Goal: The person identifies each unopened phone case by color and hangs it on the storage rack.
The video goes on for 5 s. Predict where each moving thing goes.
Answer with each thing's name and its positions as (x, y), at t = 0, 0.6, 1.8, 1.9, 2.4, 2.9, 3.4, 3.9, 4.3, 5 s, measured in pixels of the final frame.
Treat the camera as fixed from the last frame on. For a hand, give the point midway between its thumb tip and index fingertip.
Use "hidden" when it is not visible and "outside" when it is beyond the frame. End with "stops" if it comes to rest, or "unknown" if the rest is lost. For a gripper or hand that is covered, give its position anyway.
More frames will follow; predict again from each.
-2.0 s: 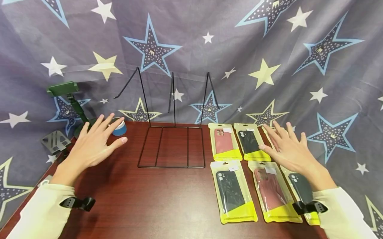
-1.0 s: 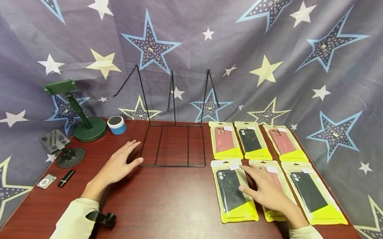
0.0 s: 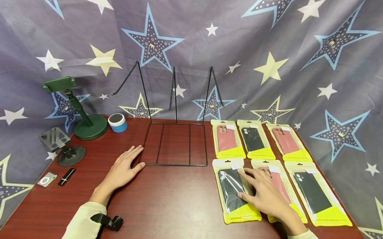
black phone case in yellow pouch: (235, 190) (234, 189) (233, 176) (230, 173) (211, 159) (191, 148) (175, 146) (172, 139) (172, 132) (173, 109)
right hand: (233, 181) (232, 182) (236, 169) (233, 166) (216, 156) (196, 147) (180, 144) (175, 138) (175, 129) (174, 105)

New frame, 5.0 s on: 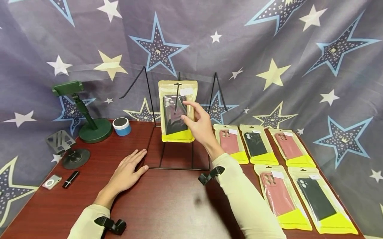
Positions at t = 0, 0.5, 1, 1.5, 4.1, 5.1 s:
black phone case in yellow pouch: (178, 113) (179, 104) (180, 103) (185, 100) (180, 98) (180, 98)
right hand: (178, 109) (179, 101) (181, 102) (194, 107) (273, 182) (269, 181)

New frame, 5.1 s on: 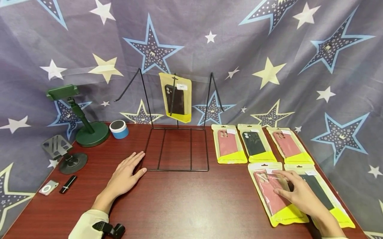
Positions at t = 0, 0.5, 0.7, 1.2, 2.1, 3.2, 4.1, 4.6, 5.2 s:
pink phone case in yellow pouch: (276, 193) (275, 193) (276, 192) (272, 189) (246, 159) (221, 142) (213, 112) (212, 104) (213, 104)
right hand: (267, 180) (269, 179) (269, 179) (266, 175) (249, 152) (225, 134) (214, 104) (213, 96) (218, 100)

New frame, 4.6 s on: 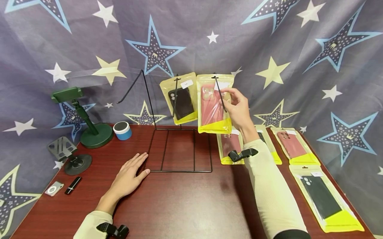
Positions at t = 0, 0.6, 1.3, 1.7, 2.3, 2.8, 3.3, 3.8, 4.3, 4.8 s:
right hand: (215, 96) (221, 101) (244, 122) (266, 143) (308, 172) (317, 180) (316, 180) (313, 182) (312, 178) (311, 177)

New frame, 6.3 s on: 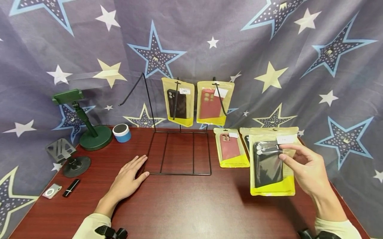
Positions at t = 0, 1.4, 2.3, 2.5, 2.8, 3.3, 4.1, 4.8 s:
black phone case in yellow pouch: (272, 163) (184, 158) (175, 137) (176, 132) (177, 123) (177, 115) (179, 110) (180, 109)
right hand: (274, 151) (189, 148) (178, 127) (178, 122) (178, 113) (179, 105) (187, 118) (211, 134)

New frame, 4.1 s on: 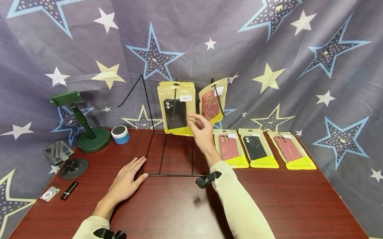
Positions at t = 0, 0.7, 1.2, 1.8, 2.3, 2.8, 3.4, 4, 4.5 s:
right hand: (185, 119) (209, 135) (230, 135) (242, 137) (236, 137) (229, 142) stops

